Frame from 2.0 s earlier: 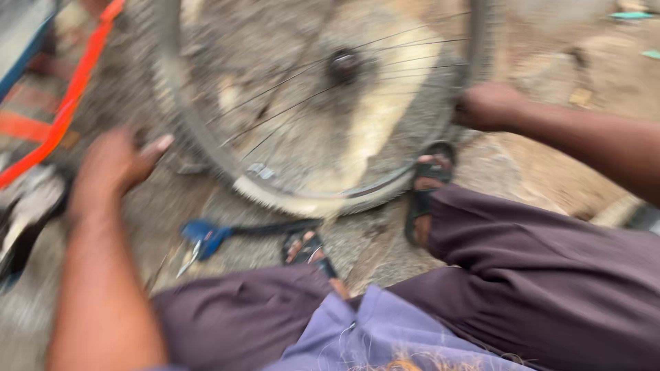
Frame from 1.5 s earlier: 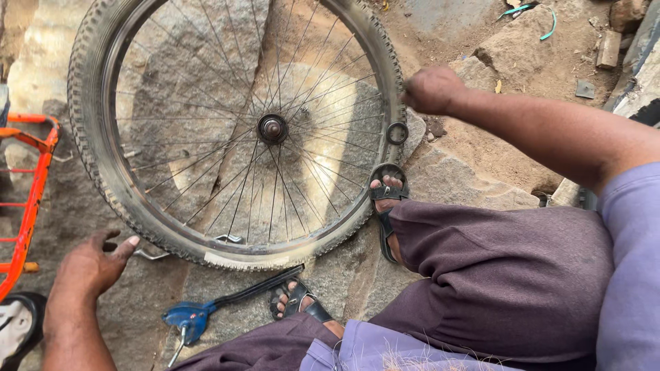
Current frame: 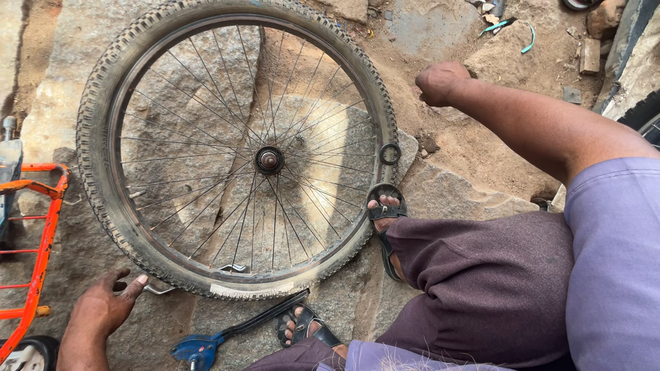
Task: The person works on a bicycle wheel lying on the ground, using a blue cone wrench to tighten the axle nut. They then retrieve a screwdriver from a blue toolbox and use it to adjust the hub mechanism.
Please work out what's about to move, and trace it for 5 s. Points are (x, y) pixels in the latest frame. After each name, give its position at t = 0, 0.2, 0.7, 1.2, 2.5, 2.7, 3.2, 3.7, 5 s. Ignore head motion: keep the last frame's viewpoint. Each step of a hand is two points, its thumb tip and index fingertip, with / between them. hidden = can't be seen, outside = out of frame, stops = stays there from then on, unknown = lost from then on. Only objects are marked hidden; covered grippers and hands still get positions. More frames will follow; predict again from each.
left hand: (146, 278)/(124, 270) (146, 277)/(125, 269) (148, 273)/(126, 266) (151, 278)/(130, 271) (153, 277)/(132, 270) (151, 275)/(130, 268) (147, 274)/(127, 267) (139, 275)/(119, 267) (105, 189)/(8, 172)
right hand: (423, 99)/(433, 95) (429, 94)/(440, 91) (431, 89)/(445, 88) (485, 21)/(492, 33) (413, 112)/(418, 105) (411, 100)/(417, 93) (419, 93)/(427, 88) (422, 94)/(433, 90) (458, 192)/(479, 199)

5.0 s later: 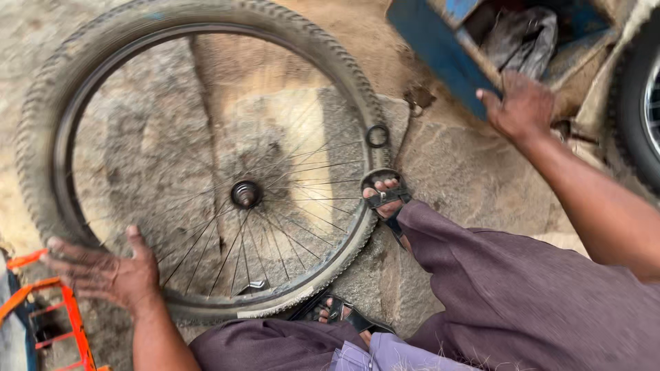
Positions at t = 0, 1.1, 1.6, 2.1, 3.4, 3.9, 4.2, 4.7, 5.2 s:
blue wooden toolbox: (495, 46) (569, 143) stops
grey rag: (521, 41) (521, 41) (523, 171) (524, 134) hidden hidden hidden hidden hidden
green-handled screwdriver: hidden hidden hidden (476, 177) (470, 176) (552, 135) (524, 179) (537, 171) (525, 172)
left hand: (129, 232)/(49, 250) (85, 241)/outside unknown
right hand: (473, 93)/(502, 91) (506, 165)/(514, 166) (544, 202)/(536, 194) (557, 167)/(554, 166) (472, 199)/(477, 195) (552, 142)/(546, 140) (492, 151)/(483, 159) (489, 152)/(480, 168) (480, 160)/(478, 181)

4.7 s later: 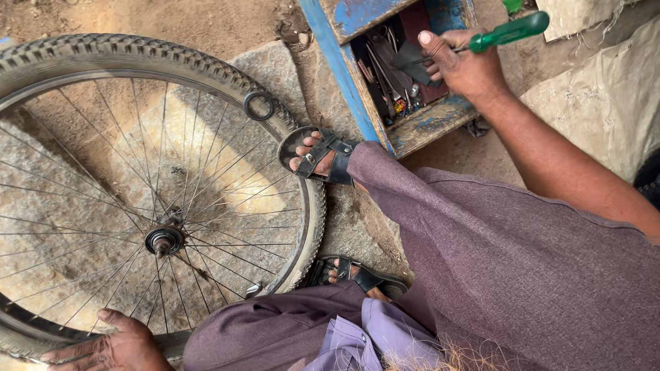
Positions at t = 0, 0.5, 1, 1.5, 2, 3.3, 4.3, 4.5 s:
green-handled screwdriver: (485, 41) (472, 47) (473, 40) (470, 64) (458, 61) (465, 68) (459, 77) (474, 75)
dark grey rubber piece: (412, 62) (415, 58) (413, 57) (405, 86) (405, 86) (405, 86) (405, 86) (410, 96)
right hand: (422, 39)/(428, 58) (420, 51)/(433, 76) (417, 48)/(419, 71) (420, 72)/(427, 89) (400, 53)/(410, 71) (414, 55)/(422, 72) (414, 69)/(427, 84) (418, 70)/(416, 79)

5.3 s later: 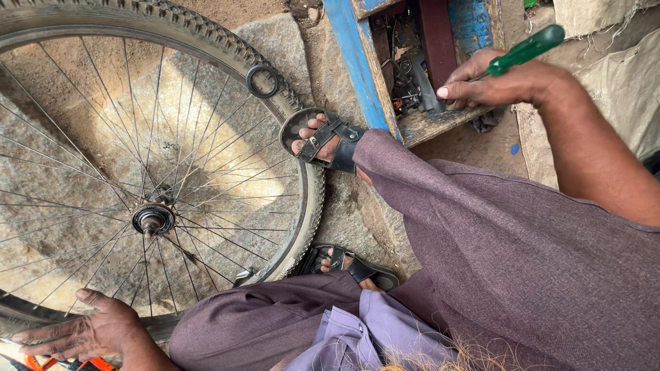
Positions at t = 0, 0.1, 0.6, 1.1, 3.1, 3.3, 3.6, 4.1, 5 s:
green-handled screwdriver: (501, 64) (507, 45) (507, 20) (533, 27) outside outside (454, 34) stops
right hand: (441, 90)/(446, 98) (443, 77)/(449, 87) (435, 23)/(436, 33) (453, 13)/(448, 25) (433, 30)/(439, 41) (407, 55)/(413, 51) (450, 28)/(451, 20) (479, 45)/(479, 46) (468, 11)/(463, 7)

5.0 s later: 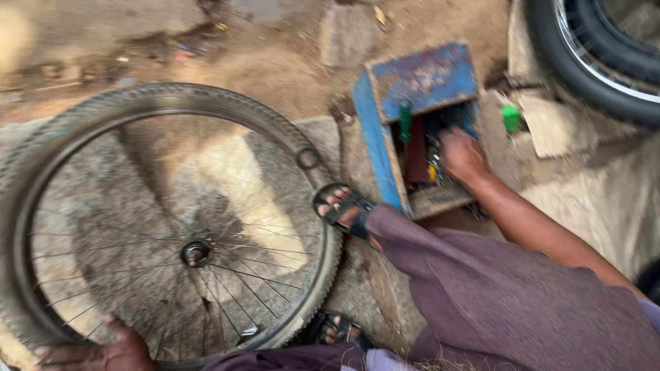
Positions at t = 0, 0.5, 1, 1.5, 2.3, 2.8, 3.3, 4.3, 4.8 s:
blue wooden toolbox: (425, 129) (431, 122) (448, 119) (356, 129) stops
thin metal pick: hidden hidden hidden (488, 124) (448, 7) (32, 196) (188, 197) (204, 205) (198, 210)
left hand: (114, 322)/(55, 346) (92, 328)/(23, 356) (94, 324)/(41, 369) (93, 320)/(46, 363) (131, 308)/(56, 339) outside (166, 338)/(142, 336) (193, 322)/(173, 317) (195, 321)/(173, 313)
right hand: (447, 145)/(444, 143) (457, 142)/(458, 141) (479, 118)/(484, 112) (489, 118)/(492, 117) (459, 7)/outside (52, 218)/(76, 190) (183, 201)/(186, 200) (202, 205)/(200, 199) (197, 209)/(195, 203)

